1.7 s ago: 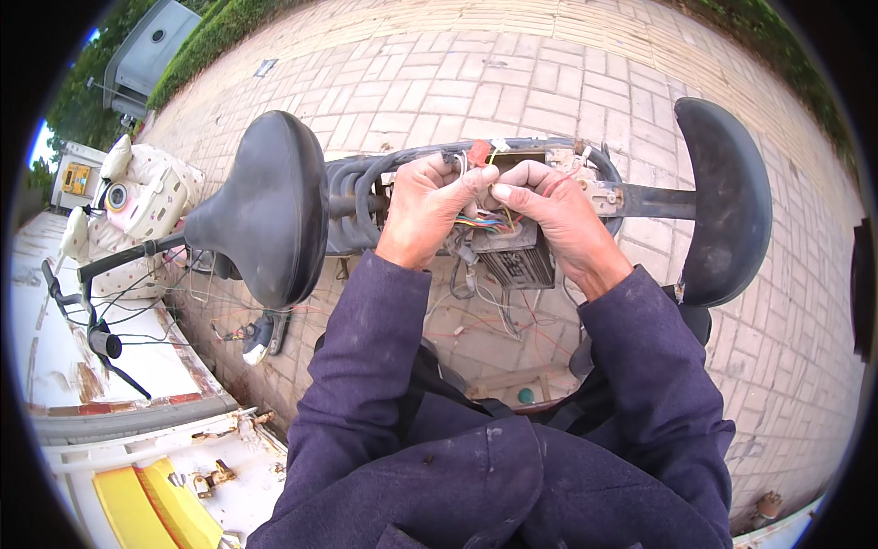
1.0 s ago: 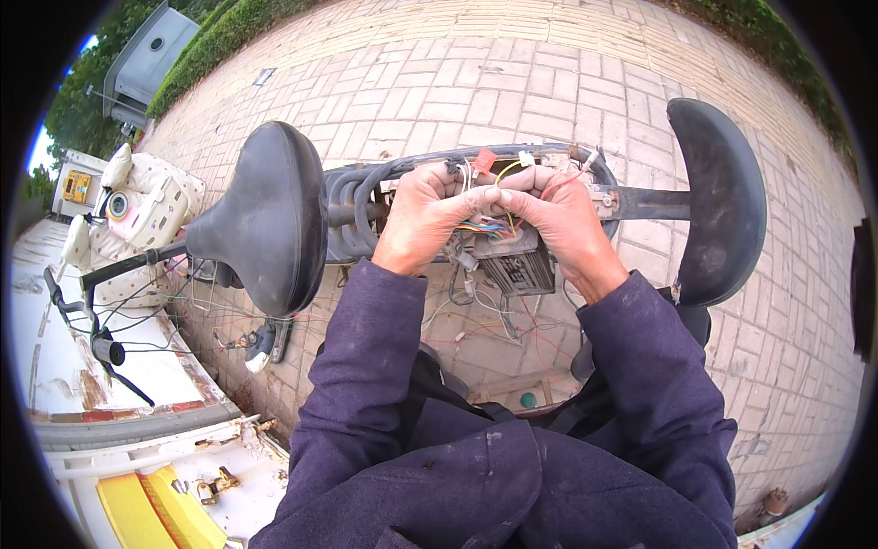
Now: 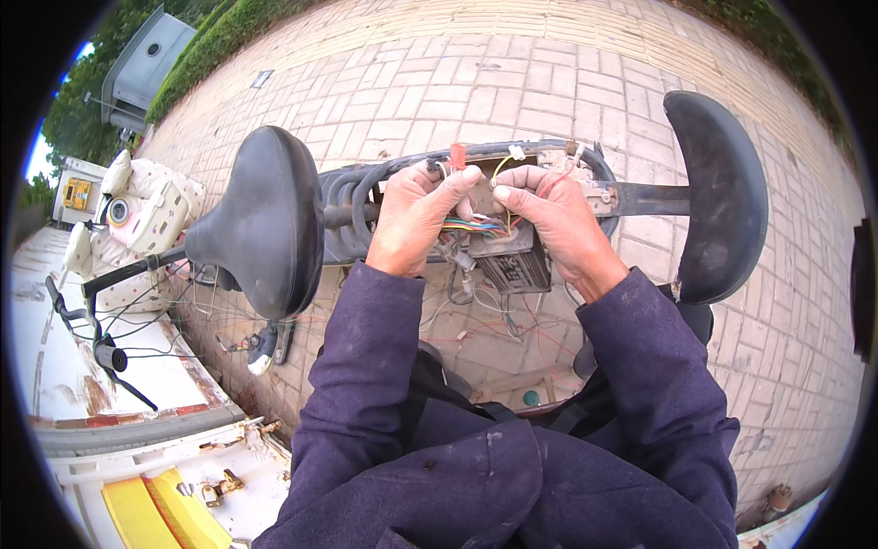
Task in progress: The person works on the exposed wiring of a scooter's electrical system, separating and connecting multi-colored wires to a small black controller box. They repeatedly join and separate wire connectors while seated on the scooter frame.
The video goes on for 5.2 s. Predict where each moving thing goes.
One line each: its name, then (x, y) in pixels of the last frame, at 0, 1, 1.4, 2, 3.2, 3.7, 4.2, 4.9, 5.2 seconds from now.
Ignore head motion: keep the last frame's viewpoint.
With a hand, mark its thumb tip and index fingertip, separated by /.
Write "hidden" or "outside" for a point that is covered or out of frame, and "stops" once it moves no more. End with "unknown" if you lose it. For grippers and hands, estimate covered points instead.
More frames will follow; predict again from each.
left hand: (473, 174)/(477, 181) (494, 184)/(493, 172) (498, 207)/(498, 185) (487, 192)/(486, 190) (482, 191)/(481, 188) (483, 187)/(481, 186) (477, 184)/(479, 181) (479, 183)/(479, 174) (479, 191)/(480, 181)
right hand: (498, 187)/(493, 185) (501, 229)/(504, 236) (508, 206)/(506, 202) (500, 220)/(496, 220) (500, 220)/(499, 222) (502, 219)/(500, 220) (504, 204)/(501, 199) (509, 212)/(502, 213) (513, 217)/(506, 214)

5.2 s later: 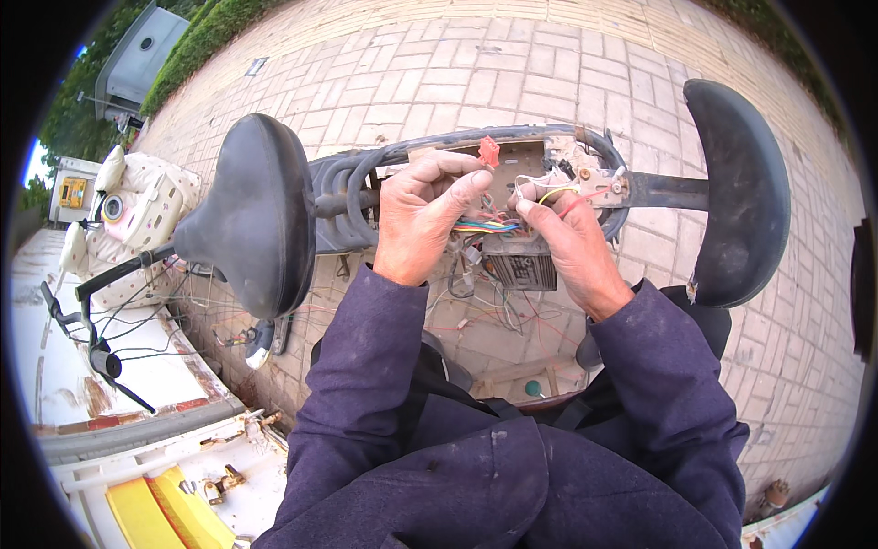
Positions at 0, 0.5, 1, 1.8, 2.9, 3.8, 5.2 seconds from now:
black finned controller box: (521, 262) (524, 260) (525, 260) (521, 265) (522, 262) (519, 269) (513, 282)
multi-colored wire bundle with connectors: (494, 221) (496, 217) (497, 218) (498, 229) (489, 231) (494, 234) (491, 245)
left hand: (482, 180)/(484, 168) (477, 168)/(477, 161) (481, 163)/(479, 153) (480, 181)/(480, 170) (467, 178)/(463, 165) (456, 172)/(453, 168) (468, 187)/(466, 181)
right hand: (518, 207)/(511, 203) (528, 190)/(522, 183) (525, 187)/(520, 180) (525, 199)/(510, 194) (515, 204)/(517, 198) (532, 197)/(525, 203) (519, 217)/(512, 224)

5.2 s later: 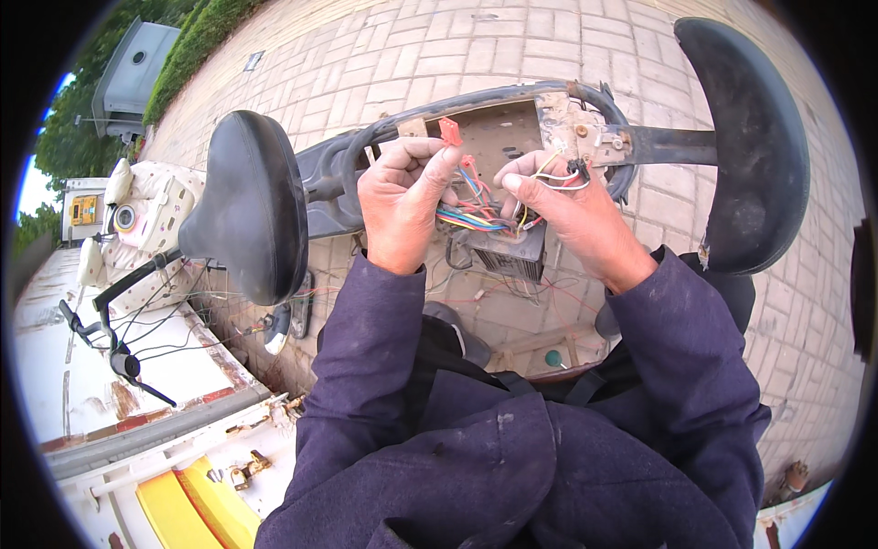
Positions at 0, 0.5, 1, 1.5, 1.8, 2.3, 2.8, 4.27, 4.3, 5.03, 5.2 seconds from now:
black finned controller box: (509, 250) (502, 271) (503, 285) (501, 294) (508, 284) (504, 270) (508, 244) (523, 243) stops
multi-colored wire bundle with connectors: (483, 213) (484, 233) (472, 236) (467, 239) (489, 236) (491, 214) (472, 208) (486, 204) (487, 203) (495, 203) (495, 203)
left hand: (454, 155)/(451, 149) (474, 195)/(468, 184) (493, 261)/(451, 243) (474, 260)/(422, 230) (492, 234)/(484, 198) (488, 190)/(484, 181) (459, 174)/(458, 155) (455, 157)/(458, 155) (455, 157)/(458, 155) (473, 185)/(473, 172) (473, 185)/(474, 170)
right hand: (509, 181)/(504, 189) (487, 228)/(483, 225) (484, 228)/(476, 223) (482, 236)/(475, 231) (489, 230)/(489, 228) (485, 231)/(489, 228) (477, 195)/(485, 194) (481, 177)/(480, 181) (481, 177)/(480, 181) (488, 173)/(484, 181) (490, 174)/(486, 180)

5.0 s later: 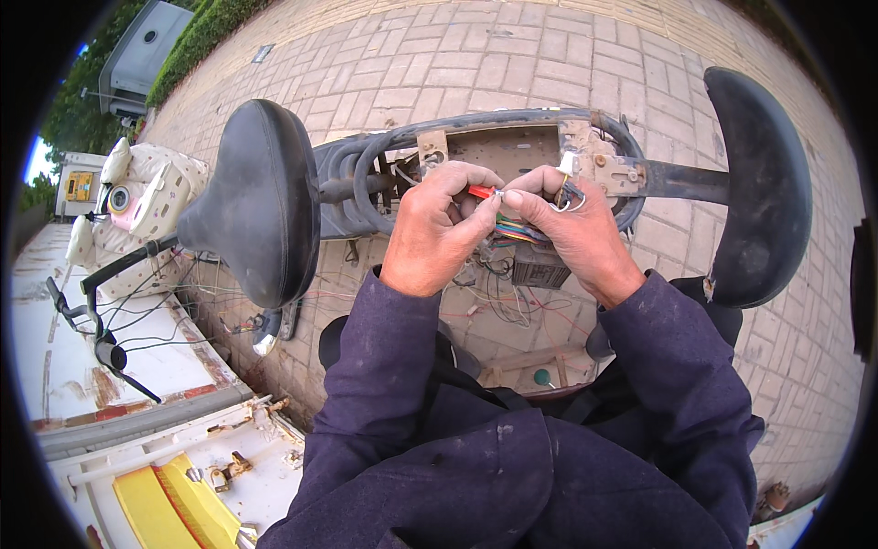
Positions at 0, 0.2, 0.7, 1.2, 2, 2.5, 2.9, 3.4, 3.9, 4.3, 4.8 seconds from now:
multi-colored wire bundle with connectors: (512, 224) (512, 224) (515, 224) (514, 225) (521, 224) (520, 226) (519, 226) (520, 226) (520, 226) (530, 226) (528, 234)
left hand: (491, 204)/(492, 190) (491, 204)/(493, 189) (496, 204)/(491, 189) (495, 203)/(493, 189) (497, 206)/(494, 187) (497, 207)/(495, 189) (495, 206)/(494, 188) (495, 207)/(492, 189) (498, 205)/(494, 185) (519, 243)/(518, 206) (495, 246)/(508, 228)
right hand: (510, 195)/(504, 201) (512, 195)/(505, 201) (512, 195)/(504, 202) (514, 195)/(507, 202) (515, 191)/(517, 200) (513, 193)/(513, 202) (512, 191)/(511, 202) (521, 188)/(513, 200) (521, 186)/(518, 207) (550, 171)/(544, 179) (543, 189)/(540, 203)

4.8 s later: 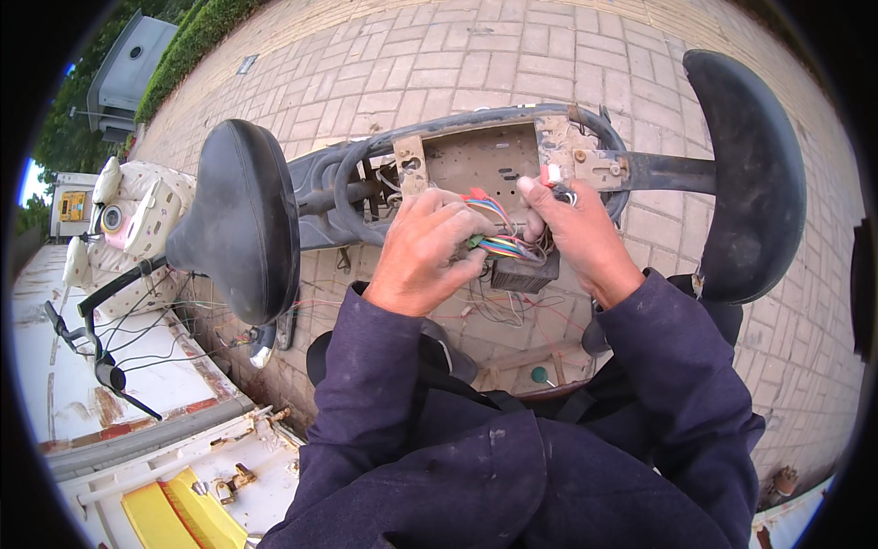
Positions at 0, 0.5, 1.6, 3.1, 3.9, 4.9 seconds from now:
black finned controller box: (524, 270) (509, 277) (502, 293) stops
multi-colored wire bundle with connectors: (509, 236) (502, 244) (478, 263) (482, 260) (473, 259) (487, 261)
left hand: (476, 250)/(487, 231) (463, 255)/(482, 244) (452, 279)/(447, 264) (473, 248)/(458, 249) (461, 254)/(456, 256) (467, 255)/(466, 241)
right hand: (522, 189)/(520, 203) (516, 212)/(526, 208) (468, 241)/(476, 245) (477, 214)/(471, 222) (487, 223)/(491, 221) (487, 253)/(491, 260)

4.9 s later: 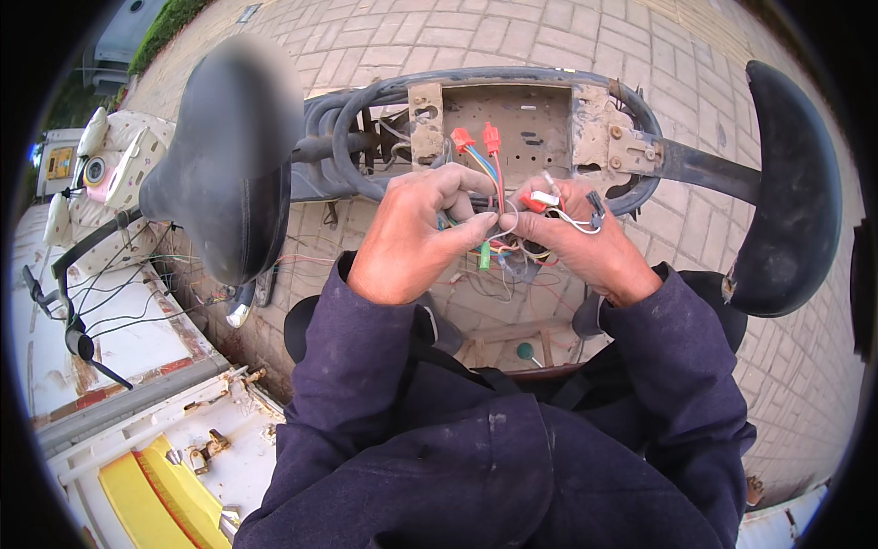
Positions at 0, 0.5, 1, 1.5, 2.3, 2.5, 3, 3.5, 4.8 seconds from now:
black finned controller box: (517, 265) (497, 281) (495, 278) (495, 276) (498, 275) (504, 270) (510, 264) (499, 269) (502, 272)
multi-colored wire bundle with connectors: (503, 229) (493, 242) (489, 239) (490, 237) (486, 236) (491, 234) (492, 231) (493, 239) (497, 241)
left hand: (483, 219)/(482, 204) (469, 228)/(477, 219) (460, 231)/(461, 218) (479, 217)/(476, 213) (471, 198)/(475, 197) (477, 196)/(481, 198) (473, 198)/(473, 194) (462, 215)/(462, 202) (487, 231)/(476, 228)
right hand: (505, 220)/(506, 228) (505, 254)/(496, 231) (499, 241)/(498, 225) (496, 234)/(498, 228) (492, 235)/(501, 224) (492, 210)/(493, 193) (508, 187)/(509, 191) (520, 216)/(509, 206) (501, 219)/(498, 206)

